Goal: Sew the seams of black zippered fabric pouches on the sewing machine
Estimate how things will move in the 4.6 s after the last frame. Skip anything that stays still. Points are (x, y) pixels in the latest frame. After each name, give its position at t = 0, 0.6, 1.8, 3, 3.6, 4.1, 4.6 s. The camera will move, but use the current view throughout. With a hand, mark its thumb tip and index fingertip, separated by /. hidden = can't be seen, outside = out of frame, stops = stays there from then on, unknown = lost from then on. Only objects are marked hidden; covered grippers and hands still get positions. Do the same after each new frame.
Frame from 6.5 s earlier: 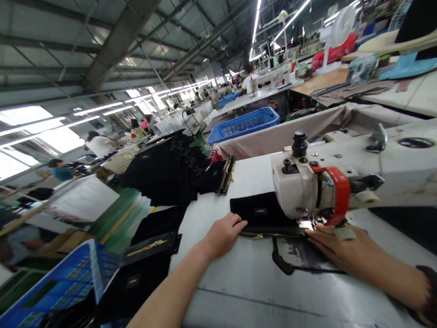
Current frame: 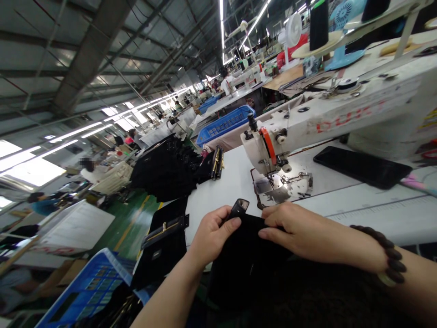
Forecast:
black zippered fabric pouch: (244, 258) (244, 261) (232, 253) (249, 218) (254, 218) (262, 200) (258, 198)
left hand: (242, 219)/(242, 222) (243, 218)/(243, 223) (230, 211)/(224, 224) (262, 190)/(260, 195) (260, 190)/(260, 192) (264, 174)/(267, 172) unknown
right hand: (258, 231)/(277, 243) (264, 236)/(285, 244) (263, 244)/(270, 242) (276, 207)/(273, 212) (277, 206)/(272, 210) (283, 192)/(279, 196) (282, 195)/(279, 201)

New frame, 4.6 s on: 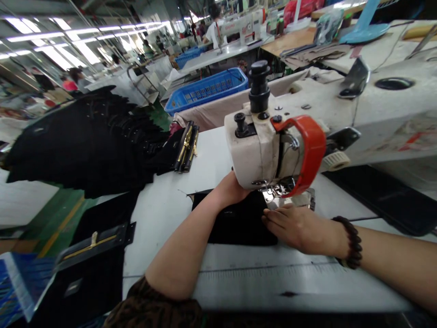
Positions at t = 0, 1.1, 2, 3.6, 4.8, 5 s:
black zippered fabric pouch: (239, 220) (236, 219) (235, 212) (221, 205) (226, 203) (226, 204)
right hand: (275, 225)/(267, 226) (274, 221)/(264, 223) (272, 210)/(263, 212) (271, 220)/(271, 224) (273, 196)/(275, 196) (274, 198)/(275, 197)

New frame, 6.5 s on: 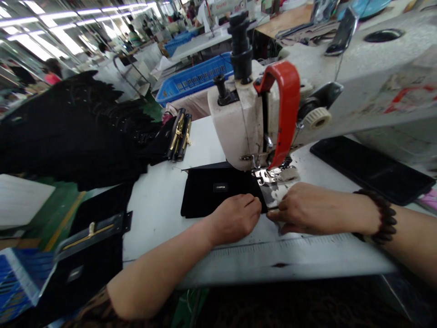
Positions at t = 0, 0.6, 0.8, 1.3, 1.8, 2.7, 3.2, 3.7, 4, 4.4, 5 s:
black zippered fabric pouch: (221, 190) (220, 189) (220, 188) (219, 183) (217, 174) (214, 168) (226, 196) (241, 234) (241, 225) (239, 230) (243, 232)
left hand: (260, 213)/(256, 213) (259, 214)/(258, 209) (256, 215)/(260, 208) (251, 207)/(257, 200) (247, 195)/(253, 186) (245, 181)/(249, 178) unknown
right hand: (281, 228)/(282, 223) (276, 224)/(267, 214) (273, 223)/(263, 214) (266, 220)/(262, 204) (262, 211)/(258, 194) (263, 212)/(257, 193) (262, 210)/(258, 193) (266, 207)/(263, 194) (276, 215)/(274, 210) (288, 274)/(278, 272) (293, 297)/(293, 306)

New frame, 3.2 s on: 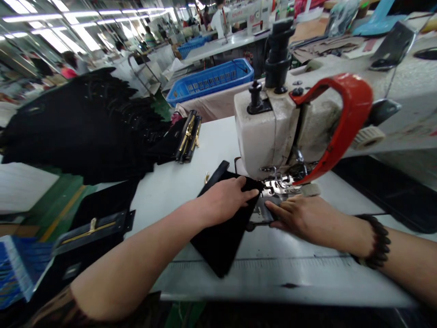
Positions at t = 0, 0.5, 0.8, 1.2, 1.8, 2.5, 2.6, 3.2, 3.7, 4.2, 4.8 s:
black zippered fabric pouch: (233, 204) (247, 245) (249, 237) (248, 243) (253, 246) (252, 242) stops
right hand: (271, 221)/(267, 204) (275, 219)/(272, 205) (286, 229)/(284, 223) (300, 298)/(289, 294) (308, 326)/outside (306, 320)/outside (307, 320)/outside (311, 317)/(298, 313) (311, 313)/(301, 308) (319, 317)/(308, 315) (322, 324)/(310, 324)

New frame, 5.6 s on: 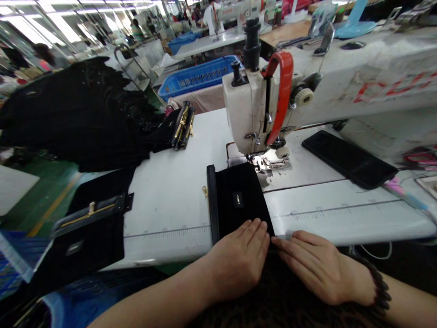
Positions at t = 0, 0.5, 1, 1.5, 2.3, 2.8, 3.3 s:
black zippered fabric pouch: (239, 200) (236, 187) (232, 170) (228, 158) (223, 151) stops
left hand: (262, 255)/(270, 236) (254, 229)/(262, 214) (246, 201)/(255, 193) (243, 184)/(250, 176) (245, 168)/(248, 169) (244, 173)/(249, 174) (244, 175)/(249, 173)
right hand: (297, 266)/(281, 260) (287, 235)/(274, 236) (274, 204)/(266, 210) (259, 184)/(260, 188) (262, 183)/(264, 188) (262, 183)/(262, 188) (258, 187)/(261, 189)

